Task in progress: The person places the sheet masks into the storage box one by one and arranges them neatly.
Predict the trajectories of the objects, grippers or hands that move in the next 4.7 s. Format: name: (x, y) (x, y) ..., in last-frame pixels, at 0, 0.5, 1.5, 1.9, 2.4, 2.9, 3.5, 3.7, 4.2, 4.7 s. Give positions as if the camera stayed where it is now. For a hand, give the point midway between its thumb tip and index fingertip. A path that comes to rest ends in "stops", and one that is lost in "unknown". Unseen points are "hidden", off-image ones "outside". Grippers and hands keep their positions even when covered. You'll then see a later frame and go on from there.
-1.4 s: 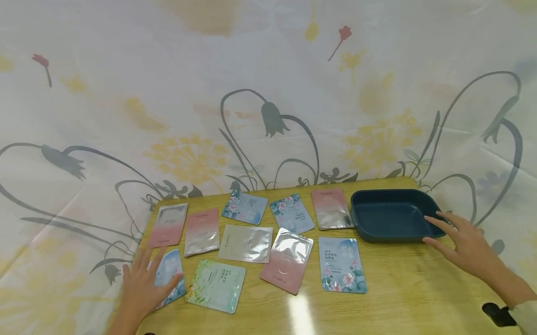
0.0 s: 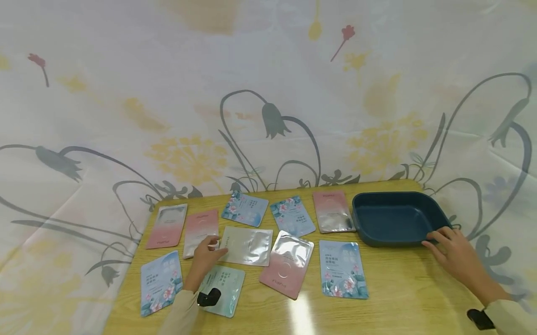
cream and silver sheet mask packet: (246, 246) (247, 245) (250, 246) (250, 239) (262, 229) (274, 224) (300, 217) (310, 216) (329, 211) (346, 207)
left hand: (226, 243) (234, 243) (236, 244) (234, 237) (244, 229) (256, 224) (281, 216) (290, 214) (308, 210) (325, 207)

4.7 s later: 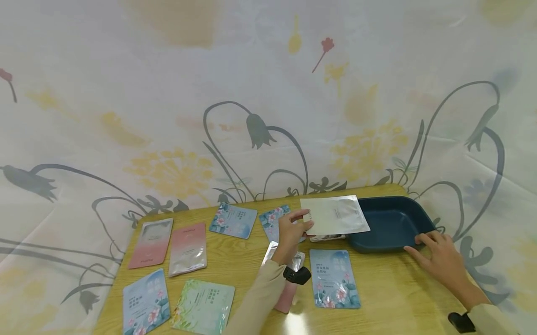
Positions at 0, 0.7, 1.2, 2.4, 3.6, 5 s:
cream and silver sheet mask packet: (334, 215) (359, 215) (378, 215) (384, 224) stops
left hand: (314, 216) (339, 214) (359, 213) (369, 224) (360, 230) (289, 253)

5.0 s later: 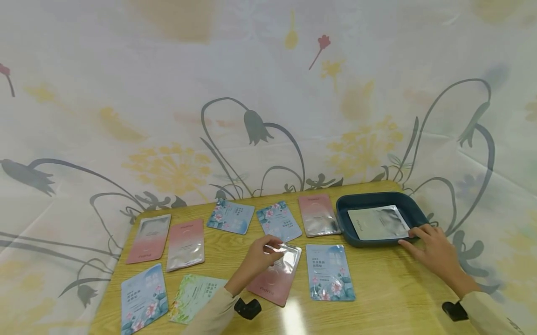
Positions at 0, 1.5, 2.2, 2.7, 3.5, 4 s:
pink and silver sheet mask packet: (275, 274) (275, 274) (275, 269) (272, 266) (269, 261) (265, 254)
left hand: (286, 247) (258, 277) (262, 272) (260, 266) (255, 261) (254, 250)

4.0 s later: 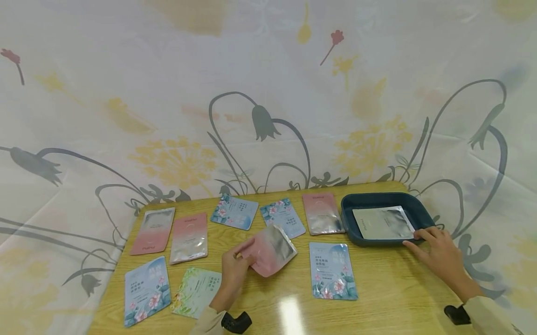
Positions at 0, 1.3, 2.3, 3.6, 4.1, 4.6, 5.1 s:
pink and silver sheet mask packet: (269, 250) (308, 224) (339, 213) (381, 217) (385, 220) stops
left hand: (258, 246) (293, 218) (328, 204) (373, 207) (373, 210) (369, 213) (369, 218)

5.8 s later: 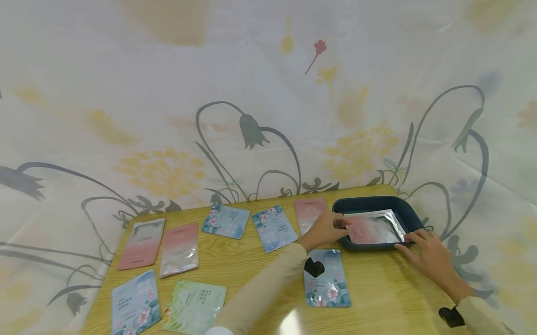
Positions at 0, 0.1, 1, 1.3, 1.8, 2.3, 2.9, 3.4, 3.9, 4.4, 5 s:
left hand: (351, 227) (346, 228) (304, 236) (284, 240) (237, 251) (198, 261) (181, 278) (179, 289) (184, 295) (189, 296) (195, 298)

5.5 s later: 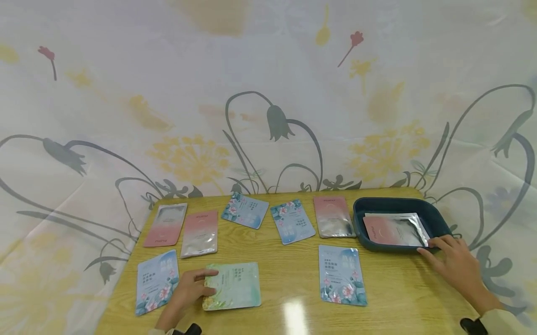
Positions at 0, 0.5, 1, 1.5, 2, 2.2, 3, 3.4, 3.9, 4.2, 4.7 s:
green floral sheet mask packet: (232, 286) (238, 283) (245, 270) (257, 260) (272, 254) (279, 252) (309, 229) (333, 222) (352, 216) (368, 216) (390, 217)
left hand: (221, 280) (227, 274) (234, 262) (243, 253) (254, 246) (261, 244) (292, 221) (314, 213) (337, 207) (353, 207) (376, 210)

